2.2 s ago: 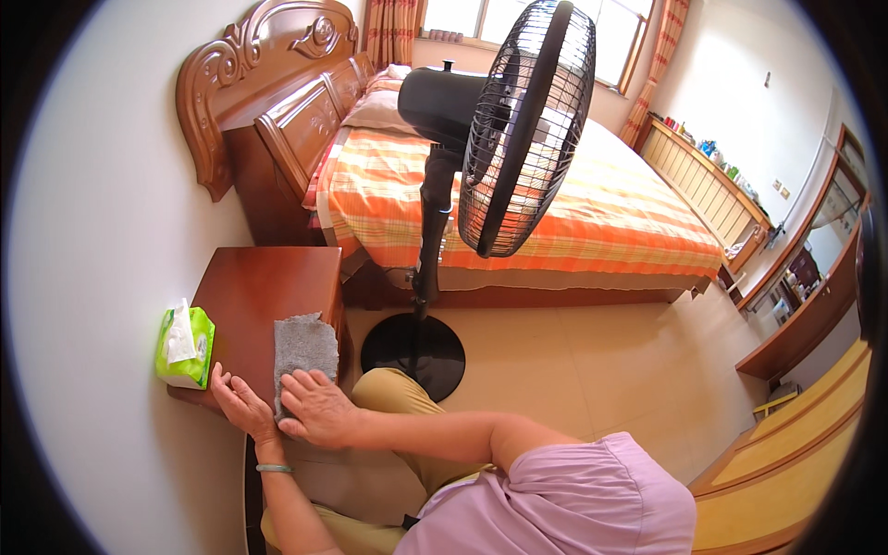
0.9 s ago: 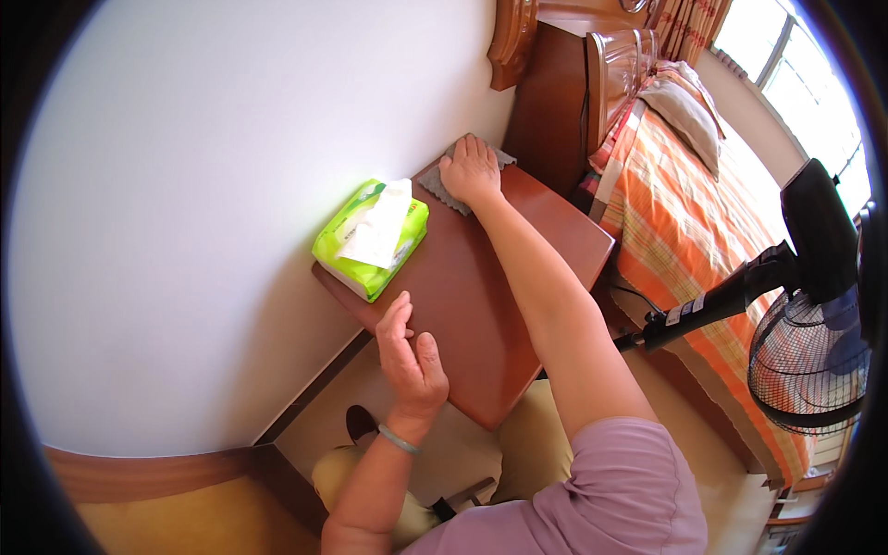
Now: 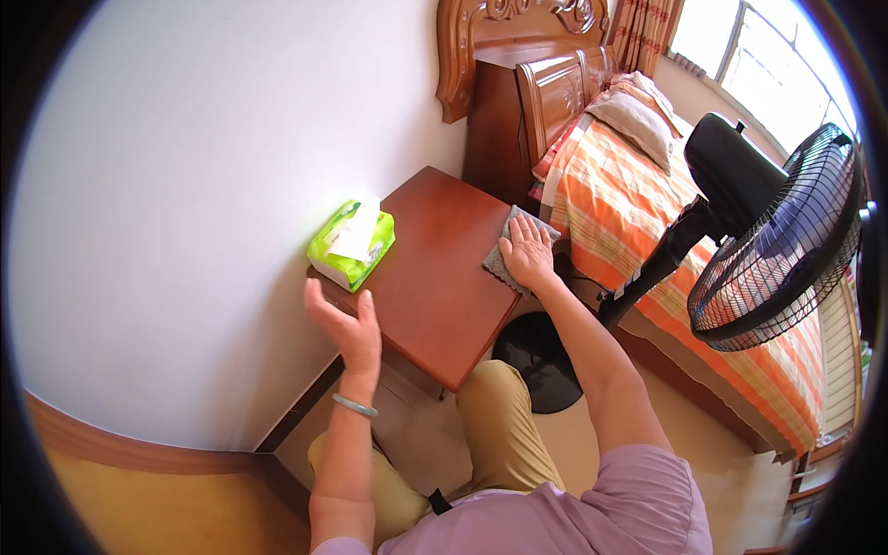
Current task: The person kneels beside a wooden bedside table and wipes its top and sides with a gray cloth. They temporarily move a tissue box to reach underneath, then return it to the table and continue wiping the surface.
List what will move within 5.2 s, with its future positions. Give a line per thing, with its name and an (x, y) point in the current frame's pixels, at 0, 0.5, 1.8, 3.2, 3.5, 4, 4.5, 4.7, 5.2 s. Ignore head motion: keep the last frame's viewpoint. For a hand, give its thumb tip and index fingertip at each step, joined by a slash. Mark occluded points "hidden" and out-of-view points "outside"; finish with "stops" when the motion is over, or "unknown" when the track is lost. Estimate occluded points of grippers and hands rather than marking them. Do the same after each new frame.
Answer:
gray cleaning cloth: (484, 238) (517, 252) (399, 292) (460, 303) (512, 246) (511, 237) (408, 325) (389, 310) (374, 266)
green tissue pack: (351, 244) (382, 213) (414, 188) stops
left hand: (367, 293)/(319, 278) (382, 241)/(345, 218) (388, 330)/(356, 309) (363, 330)/(339, 317) (397, 330)/(351, 309) (402, 325)/(359, 305) (430, 300)/(413, 277) (425, 296)/(397, 272) (382, 242)/(371, 225)

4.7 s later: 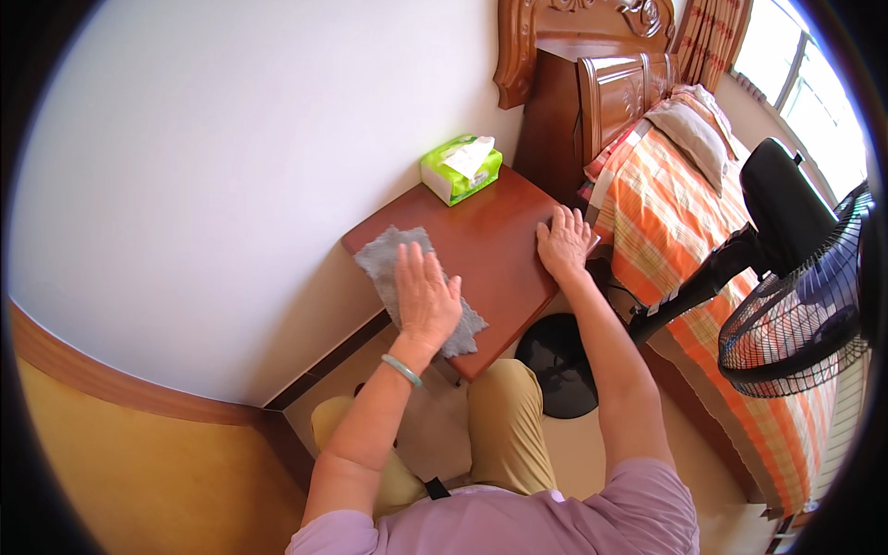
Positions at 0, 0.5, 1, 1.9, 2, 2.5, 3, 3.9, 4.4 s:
gray cleaning cloth: (416, 289) (408, 242) (429, 270) (435, 307) (424, 293) (394, 272) (457, 342) (482, 290) (522, 274)
left hand: (455, 279)/(430, 251) (419, 219)/(411, 201) (450, 256)/(441, 232) (418, 280)/(376, 272) (396, 263)/(362, 266) (364, 238)/(352, 253) (427, 310)/(397, 311) (443, 285)/(418, 258) (415, 285)/(393, 266)
right hand: (536, 223)/(552, 207) (533, 226)/(548, 209) (533, 224)/(548, 208) (539, 222)/(553, 206) (540, 222)/(553, 206) (537, 220)/(551, 206) (533, 218)/(547, 206) (530, 224)/(541, 205) (523, 266)/(531, 247)

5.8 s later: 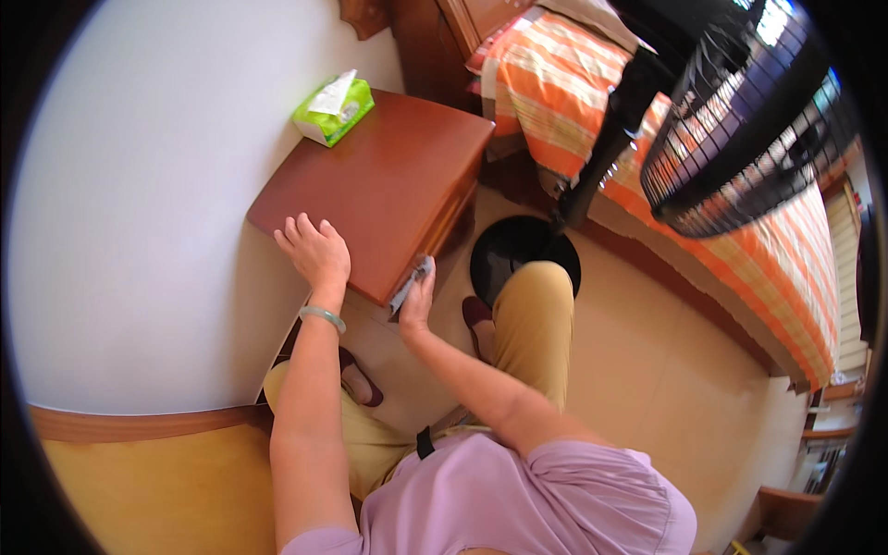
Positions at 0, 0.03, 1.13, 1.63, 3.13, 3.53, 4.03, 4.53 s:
gray cleaning cloth: (411, 287) (410, 287) hidden hidden hidden hidden (419, 318) (418, 307)
right hand: (418, 273)/(431, 258) (419, 270)/(430, 256) (492, 198)/(474, 192) (459, 223)/(448, 221) (463, 207)/(451, 208) (463, 275)/(453, 278) (416, 281)/(403, 283) (432, 256)/(427, 252)

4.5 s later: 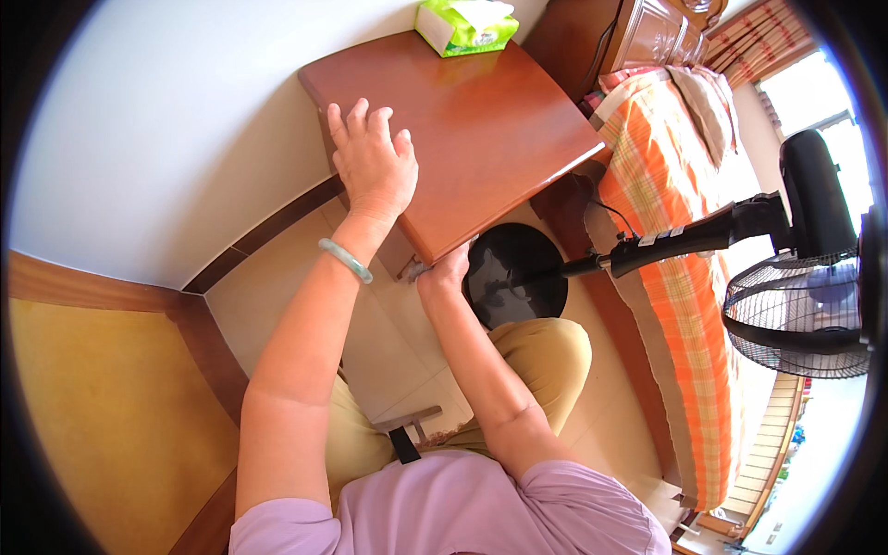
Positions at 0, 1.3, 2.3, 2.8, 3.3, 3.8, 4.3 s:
gray cleaning cloth: (419, 271) (401, 285) (362, 355) (405, 225) (391, 250) (381, 250) (371, 218)
left hand: (399, 133)/(384, 112) (397, 138)/(384, 116) (346, 314)/(368, 298) (400, 229)/(394, 205) (383, 253)/(399, 244) (378, 249)/(394, 243) (390, 226)/(382, 209)
right hand: (466, 228)/(456, 220) (443, 259)/(425, 254) (376, 354)/(346, 303) (483, 177)/(473, 136) stops

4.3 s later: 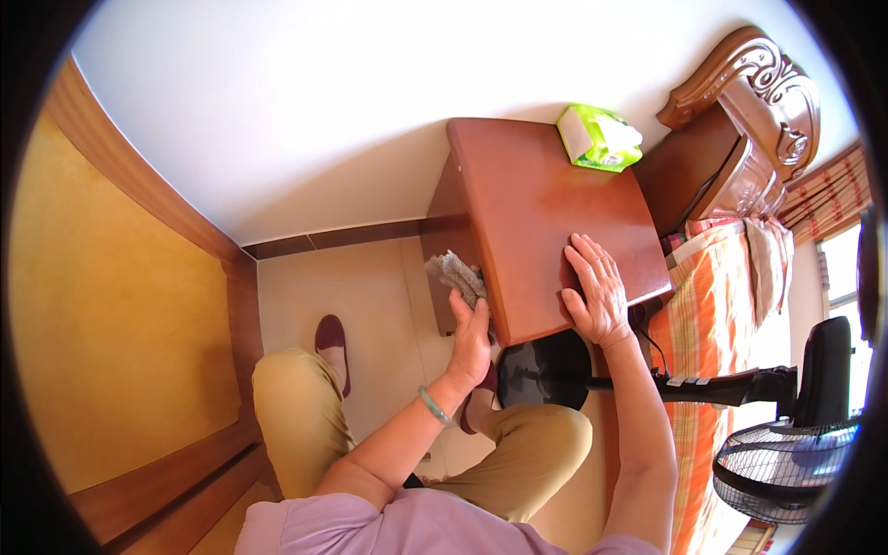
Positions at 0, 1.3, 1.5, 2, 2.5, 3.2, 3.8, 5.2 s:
gray cleaning cloth: (461, 279) (438, 316) (450, 326) (555, 271) (570, 256) (625, 177) (568, 267) (545, 187)
left hand: (477, 295)/(471, 275) (432, 304)/(445, 306) (444, 317)/(458, 314) (540, 240)/(521, 202) (500, 230)/(464, 197) (499, 239)/(469, 205) (486, 220)/(463, 190) (481, 208)/(448, 192)
right hand: (568, 292)/(573, 251) (570, 296)/(579, 259) (569, 297)/(575, 257) (579, 270)/(584, 240) (534, 285)/(543, 255) (619, 186)/(623, 175) (528, 289)/(543, 263) (515, 209)/(522, 183)

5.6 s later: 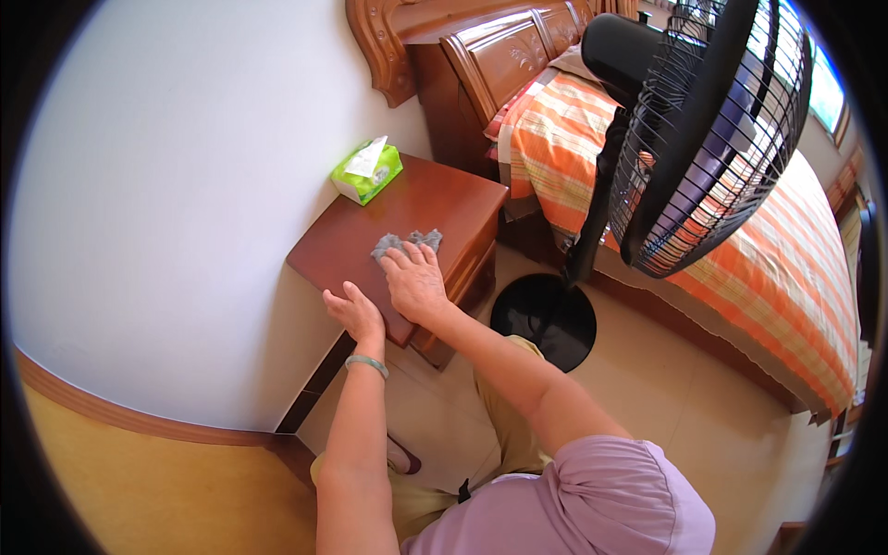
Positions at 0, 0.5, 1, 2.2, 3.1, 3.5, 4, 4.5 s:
gray cleaning cloth: (407, 248) (465, 268) (501, 214) (421, 340) (465, 184) (464, 174) (471, 178) (422, 259)
left hand: (345, 282)/(324, 291) (348, 281)/(322, 290) (348, 286)/(321, 295) (349, 280)/(324, 288) (348, 287)/(324, 293) (358, 295)/(330, 295) (360, 294)/(331, 294) (350, 284)/(328, 286)
right hand: (393, 279)/(385, 261) (449, 284)/(459, 267) (499, 221)/(496, 213) (418, 333)/(427, 327) (448, 197)/(452, 181) (462, 184)/(466, 170) (460, 189)/(465, 172) (405, 293)/(404, 267)

